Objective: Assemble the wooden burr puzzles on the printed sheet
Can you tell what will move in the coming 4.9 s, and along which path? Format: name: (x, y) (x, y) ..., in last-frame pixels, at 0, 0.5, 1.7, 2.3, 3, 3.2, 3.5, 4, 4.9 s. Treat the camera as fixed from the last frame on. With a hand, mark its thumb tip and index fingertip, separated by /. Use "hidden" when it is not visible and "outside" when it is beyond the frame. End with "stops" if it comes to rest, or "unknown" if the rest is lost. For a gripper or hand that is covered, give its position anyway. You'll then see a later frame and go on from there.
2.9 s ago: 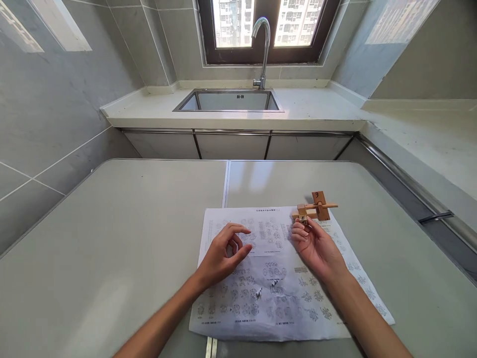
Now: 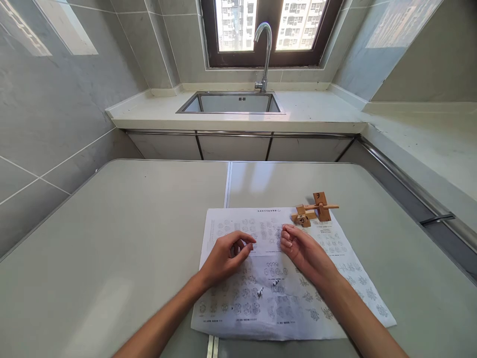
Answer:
flat notched wooden slat with black number: (322, 207) (322, 207) (322, 207) (322, 207) (322, 207) (322, 207) (321, 205) (321, 202) (270, 240)
flat wooden slat with central slot: (326, 207) (326, 207) (326, 207) (326, 207) (326, 207) (326, 207) (325, 206) (324, 203) (273, 239)
left hand: (253, 246)/(255, 246) (253, 246)/(255, 245) (252, 246)/(255, 246) (253, 246)/(255, 246) (253, 247)/(255, 247) (253, 247)/(255, 247) (252, 246)/(255, 246) (253, 247)/(255, 246) (263, 268)/(251, 225)
right hand: (285, 226)/(288, 232) (286, 226)/(288, 231) (286, 226)/(287, 232) (286, 226)/(287, 232) (313, 218)/(310, 228) (328, 213)/(324, 217) (321, 212)/(322, 208) (327, 213)/(326, 203) (280, 242)/(290, 246)

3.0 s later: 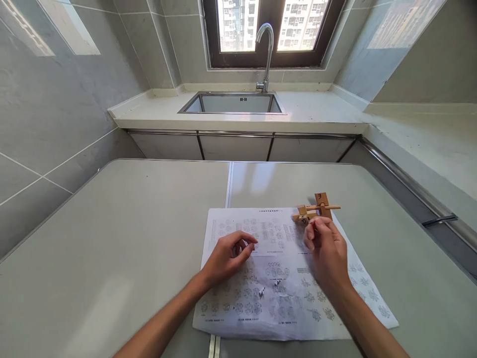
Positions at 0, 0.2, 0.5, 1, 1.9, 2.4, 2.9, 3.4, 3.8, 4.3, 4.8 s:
flat notched wooden slat with black number: (323, 206) (323, 206) (322, 205) (322, 202) (272, 240) (259, 257) (257, 259) (257, 259) (251, 253) (254, 256) (255, 258)
flat wooden slat with central slot: (327, 207) (327, 207) (326, 206) (326, 203) (275, 238) (263, 256) (262, 257) (261, 257) (254, 250) stops
flat wooden slat with side notch: hidden hidden hidden hidden (264, 236) (249, 257) (247, 257) (246, 257) (241, 253) (250, 253) (251, 247)
left hand: (254, 246)/(257, 246) (254, 246)/(256, 246) (254, 245)/(257, 246) (254, 246)/(257, 245) (264, 267)/(253, 225) (264, 288)/(260, 235) (264, 288)/(260, 235) (264, 289)/(259, 236) (256, 275)/(252, 230) (262, 284)/(256, 235) (266, 289)/(260, 237)
right hand: (315, 218)/(312, 228) (329, 213)/(325, 217) (322, 212)/(324, 208) (328, 213)/(327, 203) (282, 242)/(292, 245) (267, 253)/(262, 259) (267, 252)/(264, 264) (267, 253)/(267, 266) (267, 253)/(259, 243) (269, 254)/(261, 254) (270, 251)/(262, 252)

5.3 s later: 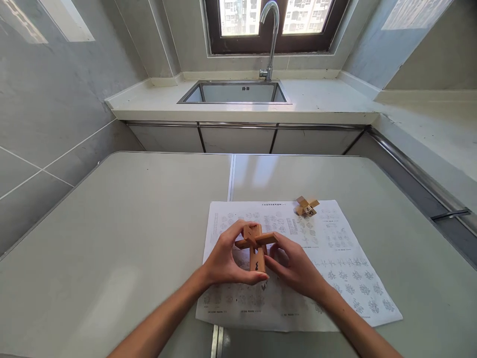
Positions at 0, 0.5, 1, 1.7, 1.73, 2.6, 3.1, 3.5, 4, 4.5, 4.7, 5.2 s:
flat notched wooden slat with black number: (256, 254) (251, 242) (237, 229) (245, 233) (246, 233) (262, 255) (257, 252) (256, 249) (255, 248) (255, 248) (255, 247) (255, 239)
flat wooden slat with central slot: (256, 240) (250, 233) (241, 219) (251, 229) (252, 230) (267, 232) (274, 229) (273, 231) (271, 228) (271, 227) (272, 227) (278, 222)
flat wooden slat with side notch: (251, 238) (273, 223) (268, 225) (270, 235) (253, 229) stops
left hand: (269, 280)/(260, 229) (262, 265)/(251, 222) (227, 217)/(250, 222) (240, 229)/(264, 230) (243, 233)/(265, 232) (271, 285)/(279, 241) (263, 256)/(270, 236) (260, 254)/(269, 238) (259, 254)/(268, 235) (259, 252)/(268, 237) (258, 252)/(267, 237) (254, 243)/(253, 240)
right hand: (262, 255)/(256, 245) (275, 237)/(268, 228) (273, 235)/(275, 228) (275, 235)/(275, 222) (275, 237)/(275, 221) (271, 246)/(263, 233) (277, 242)/(269, 230) (275, 245)/(268, 232) (275, 244)/(267, 230) (276, 244)/(267, 230) (275, 244)/(267, 230) (279, 234)/(284, 213)

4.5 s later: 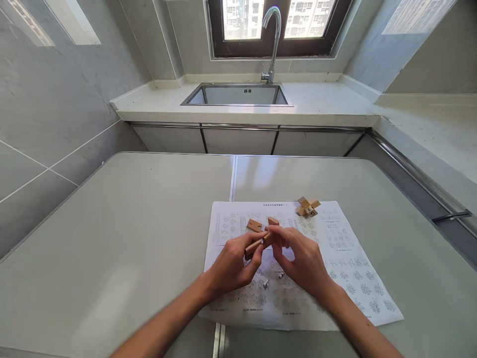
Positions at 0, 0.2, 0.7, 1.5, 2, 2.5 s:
flat notched wooden slat with black number: (256, 246) (257, 245) (257, 237) (248, 244) stops
flat wooden slat with central slot: (273, 226) (273, 226) (280, 221) (269, 223) (263, 232) (257, 236)
flat wooden slat with side notch: (256, 227) (256, 227) (256, 227) (256, 227) (256, 235) (255, 237)
left hand: (261, 250)/(269, 236) (260, 250)/(269, 236) (256, 241)/(255, 238) (247, 229)/(239, 240) (244, 228)/(239, 222) (260, 250)/(260, 226)
right hand: (277, 242)/(269, 229) (276, 242)/(268, 228) (280, 233)/(285, 213) (279, 229)/(272, 221) (273, 235)/(264, 227) (270, 241)/(260, 231)

